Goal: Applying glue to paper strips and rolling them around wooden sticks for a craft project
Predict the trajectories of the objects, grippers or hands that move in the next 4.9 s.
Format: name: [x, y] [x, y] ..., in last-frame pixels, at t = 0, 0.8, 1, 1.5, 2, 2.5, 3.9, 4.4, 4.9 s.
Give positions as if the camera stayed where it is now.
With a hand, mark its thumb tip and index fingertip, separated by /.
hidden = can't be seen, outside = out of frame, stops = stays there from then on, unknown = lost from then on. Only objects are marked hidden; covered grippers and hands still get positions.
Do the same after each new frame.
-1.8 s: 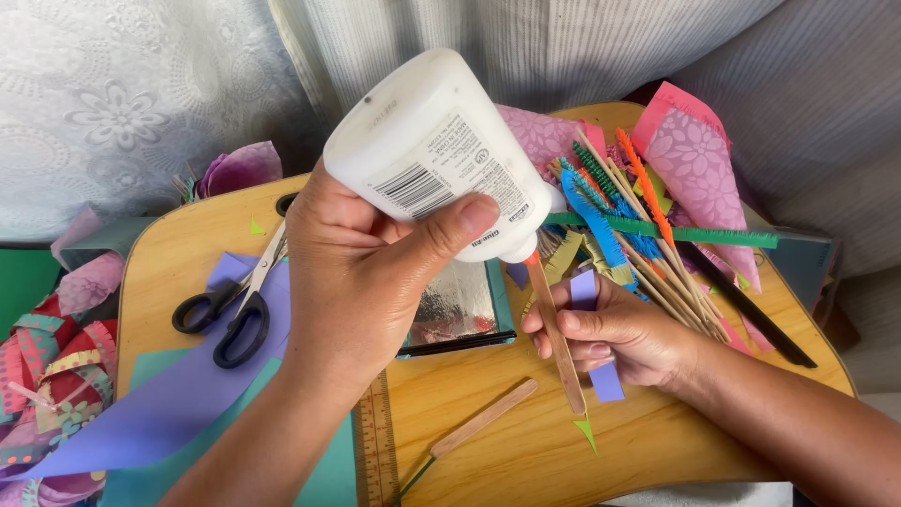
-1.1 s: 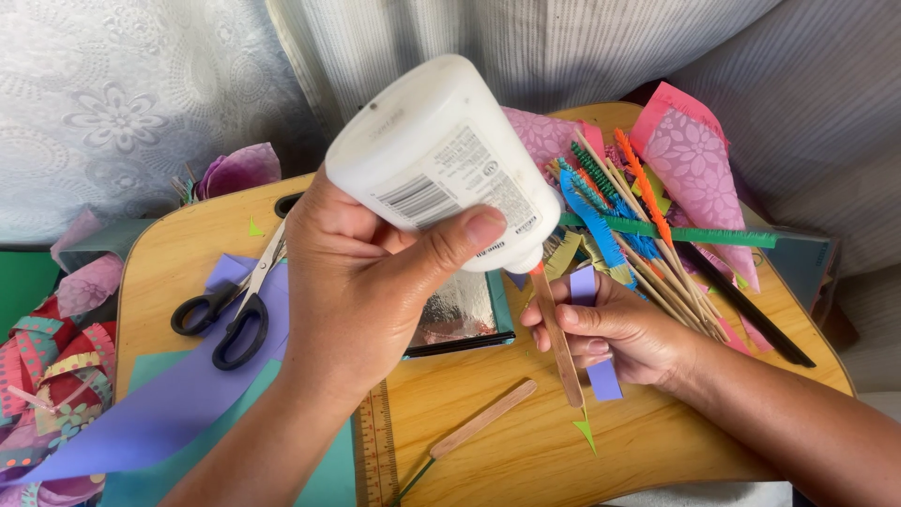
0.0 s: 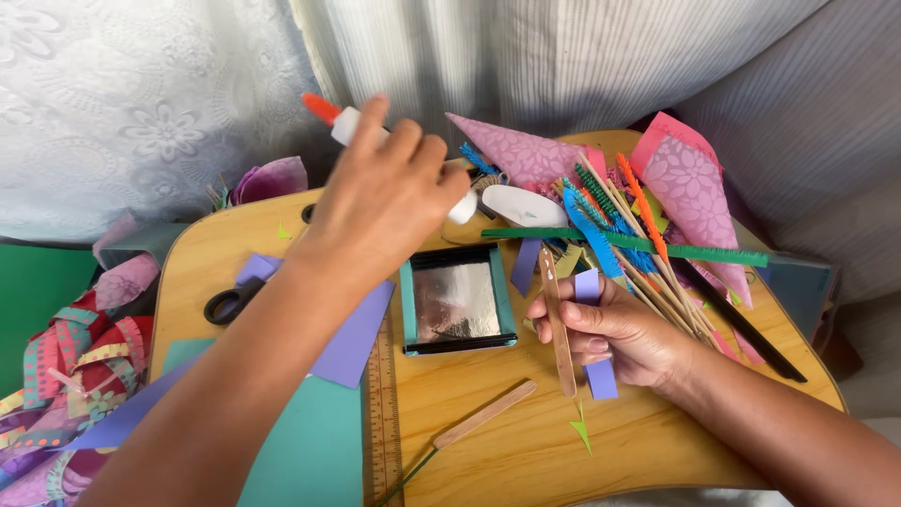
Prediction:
white glue bottle with orange cap: [408, 166] [417, 172] [426, 184] stops
wooden craft stick: [558, 321] [560, 319] [570, 308] [581, 289] [597, 314] [595, 318] [572, 310] [567, 311] [561, 307]
narrow purple paper strip: [587, 289] [592, 289] [605, 280] [628, 271] [634, 306] [637, 304] [589, 315] stops
left hand: [412, 178]/[443, 171] [412, 200]/[445, 200] [480, 236]/[497, 243] [581, 324]/[576, 331] [578, 339]/[577, 351] [581, 340]/[573, 351] [572, 333]/[571, 338] [563, 335]/[564, 335] [549, 323]/[569, 327]
right hand: [565, 314]/[533, 315] [565, 307]/[540, 308] [580, 301]/[553, 299] [609, 282]/[556, 269] [619, 324]/[545, 249] [604, 326]/[547, 266] [590, 315]/[567, 286] [595, 313]/[570, 275] [609, 291]/[589, 271]

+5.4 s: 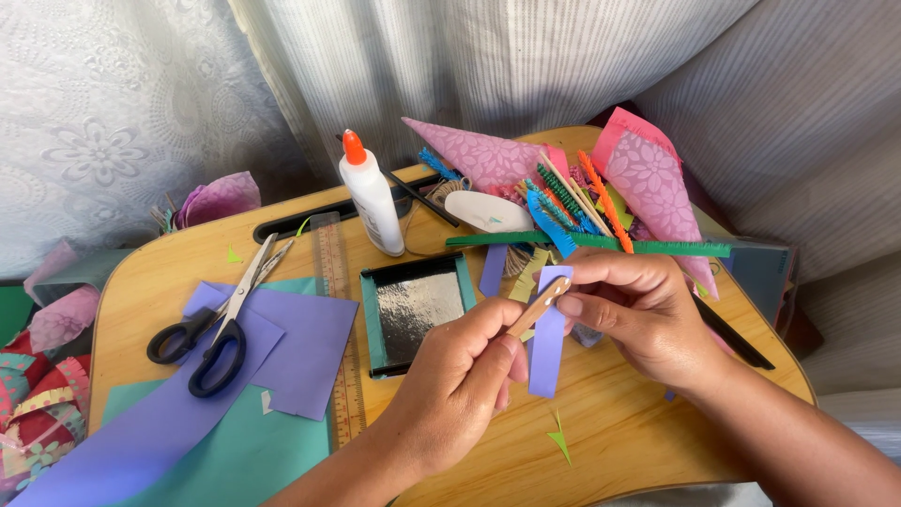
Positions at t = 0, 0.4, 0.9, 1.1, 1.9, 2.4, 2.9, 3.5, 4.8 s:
wooden craft stick: [522, 323] [524, 323] [523, 319] [522, 318] [528, 319] [527, 323] [545, 291] [553, 290] [545, 337]
narrow purple paper strip: [549, 331] [548, 333] [550, 328] [549, 327] [551, 330] [549, 331] [556, 333] [558, 343] [569, 345]
left hand: [510, 339]/[526, 355] [521, 329]/[538, 315] [516, 330]/[539, 291] [517, 330]/[538, 286] [517, 327]/[546, 293] [523, 339]/[544, 295] [523, 341]/[546, 294] [508, 340]/[548, 301] [532, 346]/[545, 309]
right hand: [563, 307]/[549, 283] [559, 313]/[549, 285] [560, 305]/[550, 282] [559, 304]/[549, 281] [568, 297]/[558, 278] [565, 298]/[560, 282] [567, 304]/[563, 285] [567, 302]/[564, 290] [571, 300]/[568, 290]

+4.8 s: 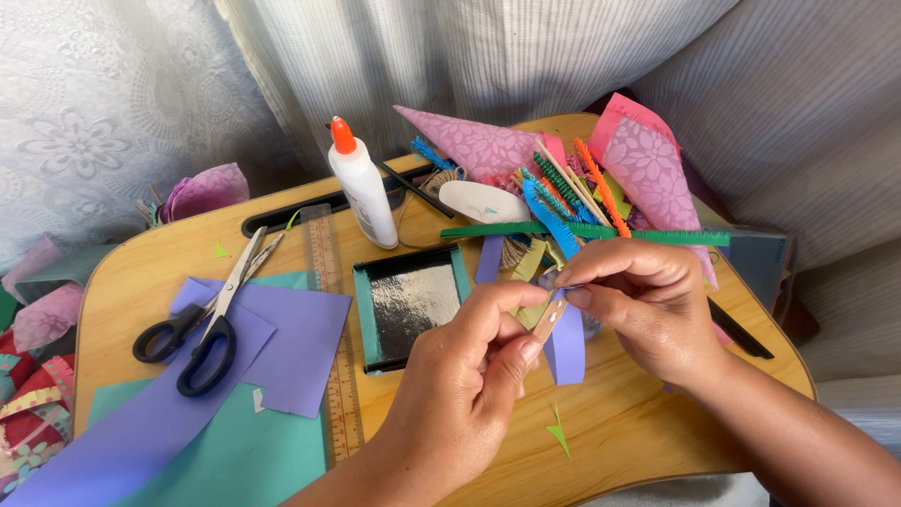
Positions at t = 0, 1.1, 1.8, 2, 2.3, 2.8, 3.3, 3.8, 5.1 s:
narrow purple paper strip: [567, 339] [572, 342] [563, 343] [560, 343] [556, 346] [547, 344] [556, 342] [552, 346] [570, 365]
left hand: [529, 341]/[542, 303] [535, 348]/[540, 320] [528, 344]/[541, 318] [523, 339]/[543, 315] [516, 341]/[553, 313] [507, 346]/[555, 296] [514, 342]/[560, 299] [513, 347]/[564, 300] [537, 344]/[574, 314]
right hand: [569, 293]/[566, 283] [579, 305]/[573, 292] [574, 307]/[563, 292] [574, 306]/[566, 294] [578, 310]/[574, 308] [572, 310]/[576, 305] [596, 300]/[578, 310] [576, 305]/[573, 304] [590, 313]/[574, 315]

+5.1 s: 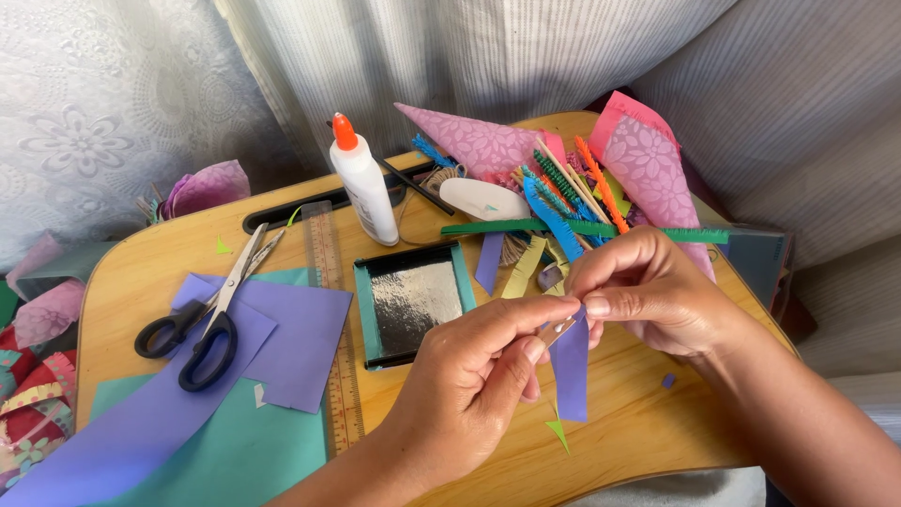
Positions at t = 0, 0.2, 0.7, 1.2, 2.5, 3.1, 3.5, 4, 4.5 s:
wooden craft stick: [550, 334] [549, 334] [547, 332] [547, 335] [583, 270] [574, 270] stops
narrow purple paper strip: [570, 359] [567, 361] [564, 361] [557, 365] [607, 289] [560, 371] [561, 376] [553, 359] [552, 360]
left hand: [537, 338]/[574, 308] [533, 337]/[572, 306] [525, 345]/[550, 295] [525, 344]/[552, 302] [604, 298]/[593, 296] [577, 271]/[574, 293] [577, 275]/[565, 298] [554, 273]/[555, 304] [555, 276]/[553, 306]
right hand: [590, 308]/[574, 310] [587, 311]/[577, 309] [576, 312]/[583, 315] [579, 319]/[582, 342] [614, 259]/[602, 278] [606, 263]/[585, 272] [606, 271]/[591, 264] [592, 297]/[589, 265] [605, 293]/[593, 267]

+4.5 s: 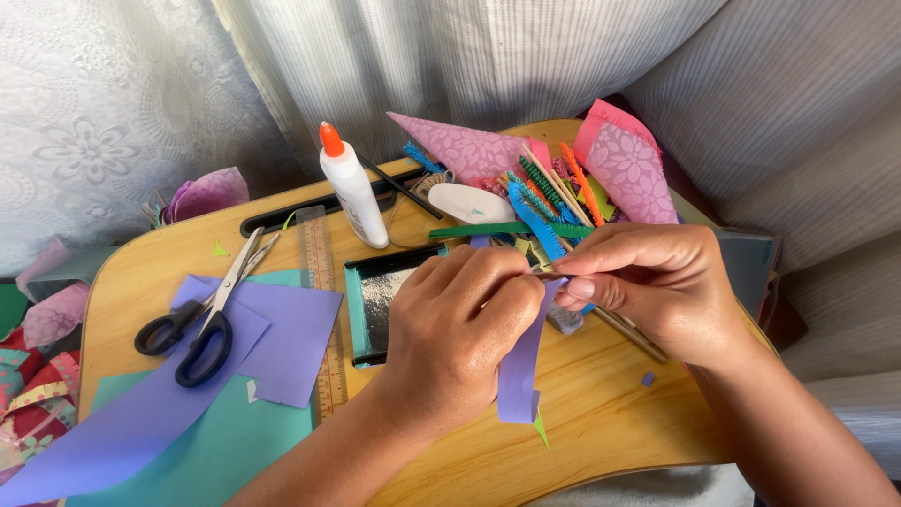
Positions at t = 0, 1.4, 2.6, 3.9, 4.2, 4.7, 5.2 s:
narrow purple paper strip: [520, 358] [510, 362] [512, 428] [505, 360] [506, 358] [524, 362] [522, 384]
left hand: [518, 276]/[517, 305] [531, 271]/[538, 266] [536, 276]/[524, 298] [520, 273]/[519, 292] [516, 276]/[520, 290] [516, 267]/[504, 292] [506, 271]/[509, 298]
right hand: [574, 294]/[563, 269] [560, 296]/[564, 258] [574, 288]/[568, 279] [561, 285]/[547, 278] [546, 291]/[546, 282] [552, 277]/[551, 274] [564, 282]/[565, 266]

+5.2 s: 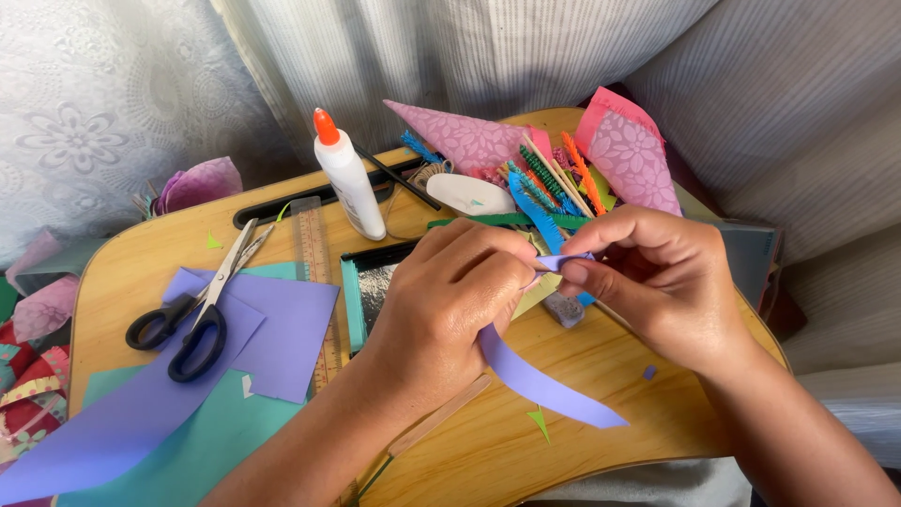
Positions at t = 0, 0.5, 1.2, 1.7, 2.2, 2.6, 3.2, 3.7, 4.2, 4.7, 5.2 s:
narrow purple paper strip: [525, 379] [508, 360] [511, 361] [511, 376] [517, 376] [502, 363] [512, 382] [519, 376] [525, 375] [517, 364] [469, 359]
left hand: [509, 262]/[513, 291] [518, 262]/[505, 285] [524, 264]/[516, 296] [525, 267]/[519, 274] [524, 269]/[520, 279] [526, 267]/[508, 292] [489, 265]/[504, 276] [475, 278]/[491, 297] [511, 263]/[503, 285] [505, 245]/[508, 277] [513, 246]/[510, 272]
right hand: [568, 274]/[569, 257] [564, 279]/[553, 259] [542, 292]/[542, 266] [549, 283]/[555, 277] [559, 279]/[552, 268] [556, 273]/[545, 260] [565, 268]/[542, 256] [567, 270]/[539, 261] [545, 268]/[551, 265] [552, 279]/[542, 259] [550, 263]/[535, 245]

